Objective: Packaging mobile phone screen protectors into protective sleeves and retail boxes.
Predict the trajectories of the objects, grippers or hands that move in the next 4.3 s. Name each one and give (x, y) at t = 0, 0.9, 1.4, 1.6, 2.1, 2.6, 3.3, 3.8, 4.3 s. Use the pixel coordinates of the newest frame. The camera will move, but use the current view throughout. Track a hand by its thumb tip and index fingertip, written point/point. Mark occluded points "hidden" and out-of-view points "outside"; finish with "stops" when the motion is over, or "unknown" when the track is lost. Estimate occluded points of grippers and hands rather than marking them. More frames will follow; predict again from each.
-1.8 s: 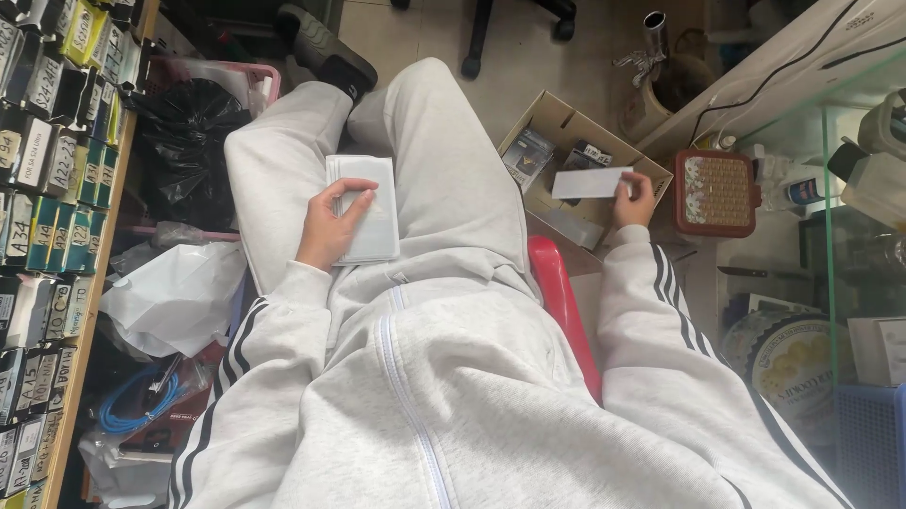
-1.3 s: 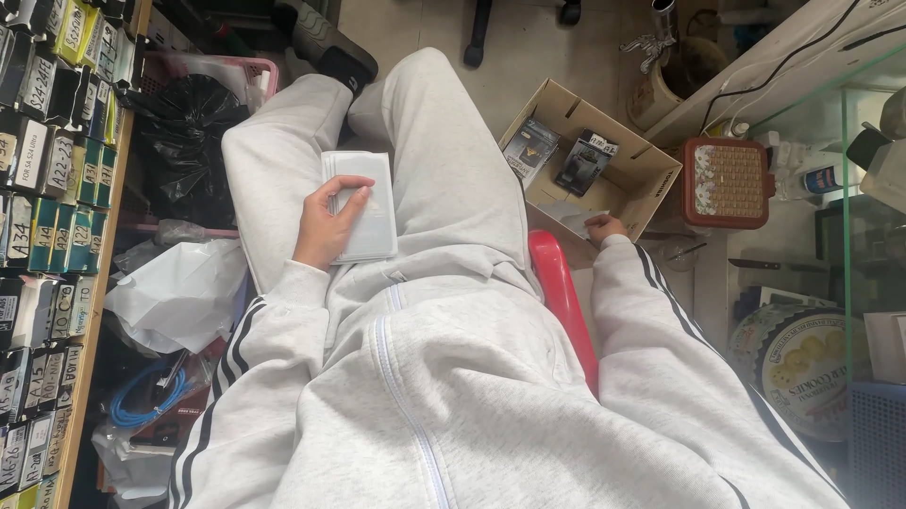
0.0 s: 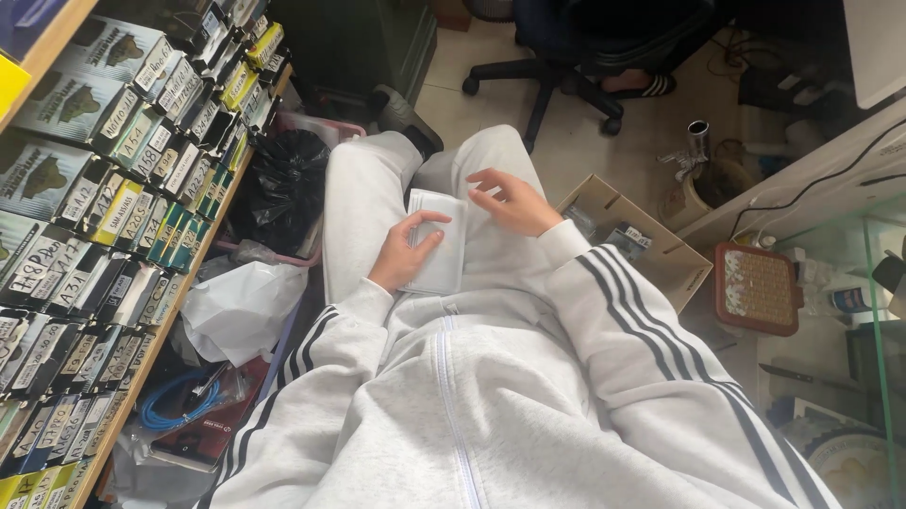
stack of white sleeves: (437, 246) (432, 244) (421, 251) (422, 252) (424, 215) (427, 218) (429, 275) stops
black screen protector with gold logo: hidden hidden hidden hidden hidden (478, 193) (477, 180) (466, 192) (455, 186)
left hand: (442, 233)/(449, 218) (437, 220)/(435, 203) (429, 221)/(425, 206) (439, 225)/(442, 217) (453, 232)/(450, 226) (457, 240)/(458, 238) (428, 216)/(437, 226) (442, 225)/(444, 235) (427, 219)/(434, 223)
right hand: (472, 193)/(469, 179) (451, 197)/(459, 188) (458, 195)/(462, 191) (455, 201)/(456, 193) (469, 182)/(459, 200) (487, 172)/(482, 178) (496, 166)/(490, 171) (481, 177)/(489, 154) (430, 241)/(417, 213)

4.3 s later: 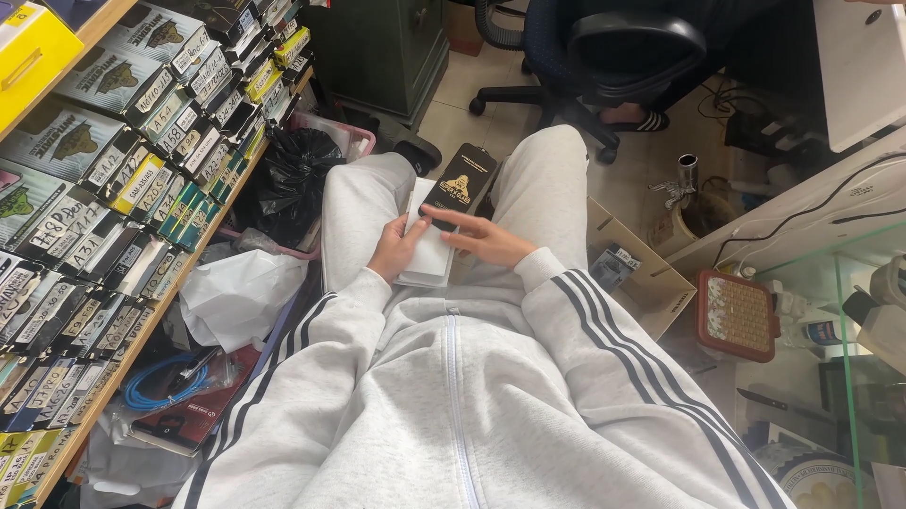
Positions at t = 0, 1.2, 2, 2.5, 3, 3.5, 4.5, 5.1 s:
right hand: (434, 234)/(422, 209) (469, 192)/(482, 153) (446, 216)/(445, 175) (476, 188)/(490, 155) (451, 210)/(443, 181) (442, 218)/(434, 188) (447, 212)/(437, 185) (443, 214)/(427, 199)

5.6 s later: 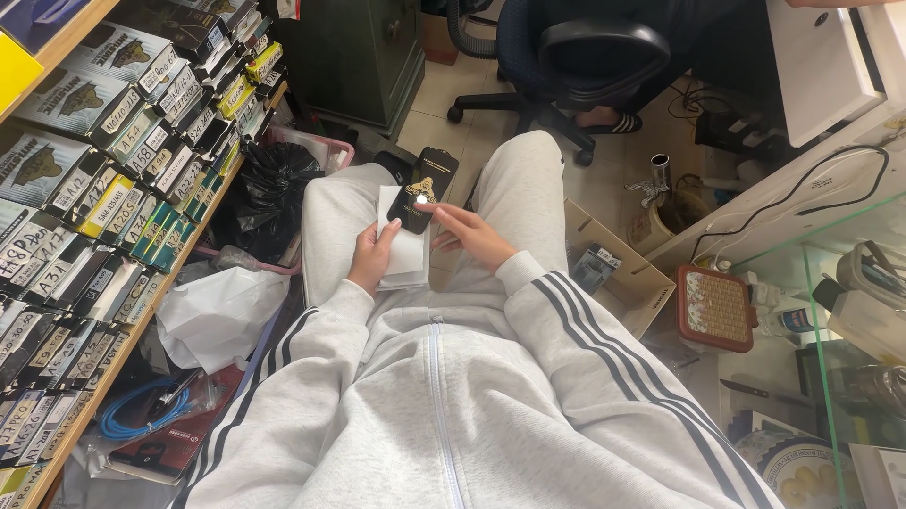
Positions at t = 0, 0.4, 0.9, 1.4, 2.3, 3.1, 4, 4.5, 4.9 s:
black screen protector with gold logo: (423, 191) (440, 201) (439, 201) (445, 208) (441, 203) (439, 202) stops
left hand: (401, 216)/(404, 228) (413, 227)/(415, 238) (410, 227)/(415, 234) (417, 231)/(422, 239) (415, 227)/(419, 235) stops
right hand: (437, 210)/(420, 204) (462, 189)/(482, 159) (421, 227)/(407, 206) (459, 191)/(473, 158) (421, 231)/(413, 199) (418, 234)/(405, 205) (418, 237)/(402, 217) (443, 203)/(452, 166) (428, 219)/(420, 190)

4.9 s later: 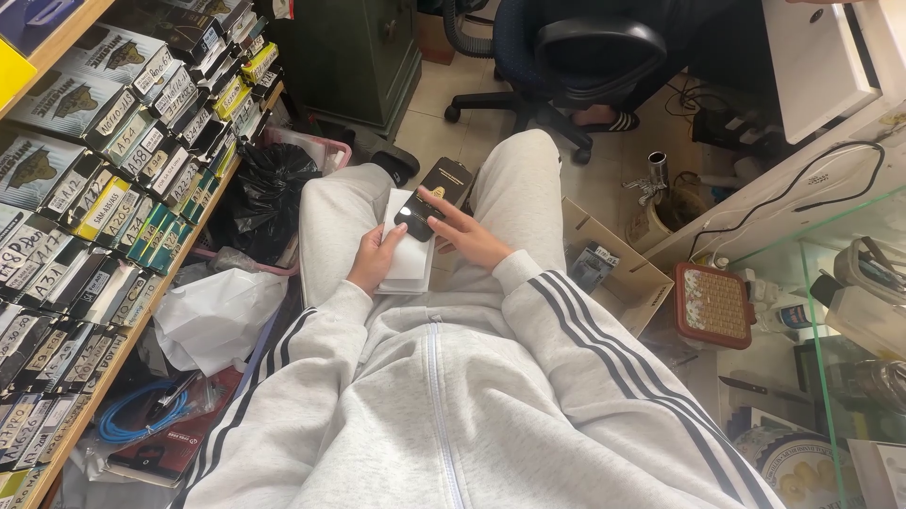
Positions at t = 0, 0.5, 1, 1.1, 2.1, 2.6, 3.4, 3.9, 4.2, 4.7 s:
right hand: (426, 218)/(418, 189) (421, 226)/(406, 208) (422, 227)/(409, 207) (426, 220)/(416, 194) (421, 227)/(409, 199) (416, 241)/(400, 236) (445, 198)/(455, 162) (424, 225)/(413, 200) (441, 203)/(449, 165) (430, 217)/(421, 188)

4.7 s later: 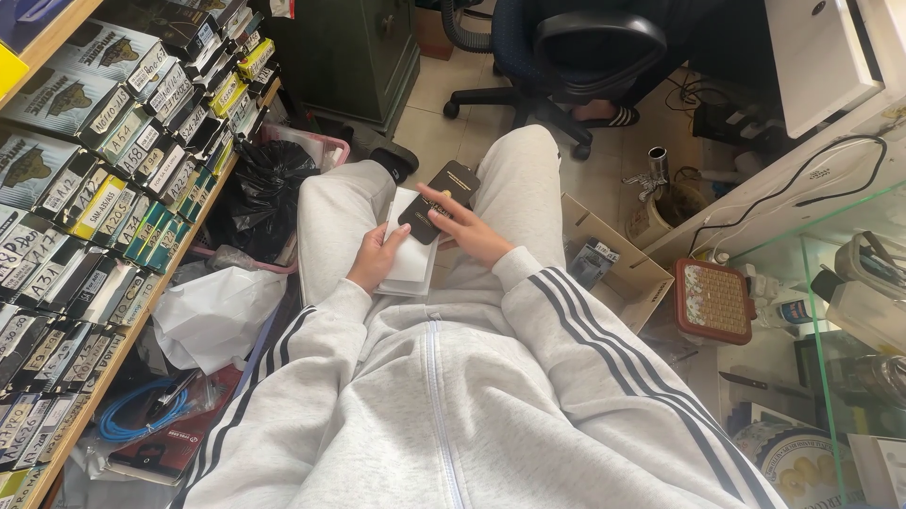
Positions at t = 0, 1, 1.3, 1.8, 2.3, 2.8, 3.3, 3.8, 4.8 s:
black screen protector with gold logo: (439, 201) (434, 200) (427, 193) (419, 188) (421, 189) (433, 201) (436, 200) (434, 200) (431, 194)
right hand: (428, 214)/(419, 184) (454, 189)/(469, 155) (426, 211)/(419, 180) (415, 229)/(398, 221) (431, 206)/(417, 197) (443, 196)/(446, 161) (429, 211)/(414, 194) (415, 230)/(407, 195) (414, 236)/(398, 216)

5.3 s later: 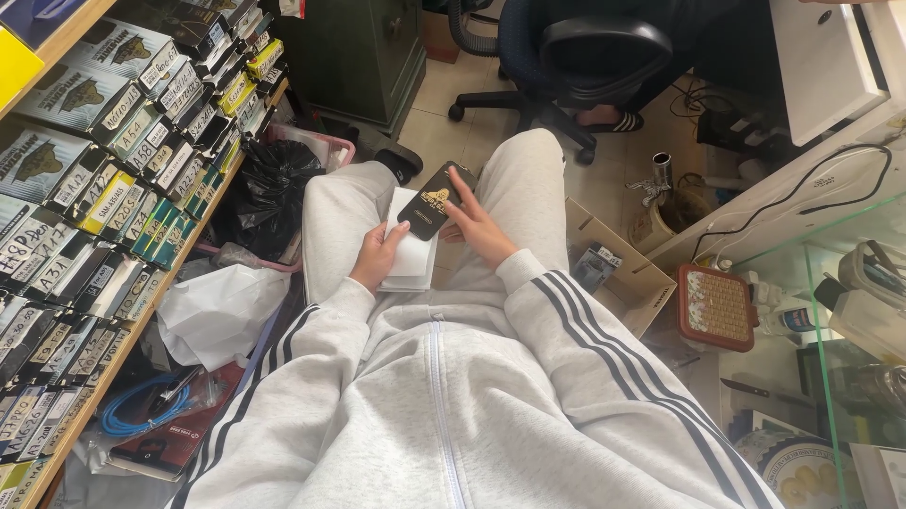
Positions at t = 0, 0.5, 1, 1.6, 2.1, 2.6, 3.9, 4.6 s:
stack of white sleeves: (406, 280) (404, 275) (408, 281) (407, 282) (410, 285) (404, 257) (399, 213) (407, 255)
white translucent protective sleeve: (411, 249) (403, 241) (412, 251) (413, 251) (417, 251) (415, 262) (418, 254) (443, 219)
right hand: (443, 201)/(449, 165) (418, 237)/(402, 232) (457, 193)/(468, 160) (433, 215)/(421, 196) (454, 194)/(464, 175) (438, 205)/(443, 199) (443, 207)/(446, 179) (466, 194)/(464, 172)

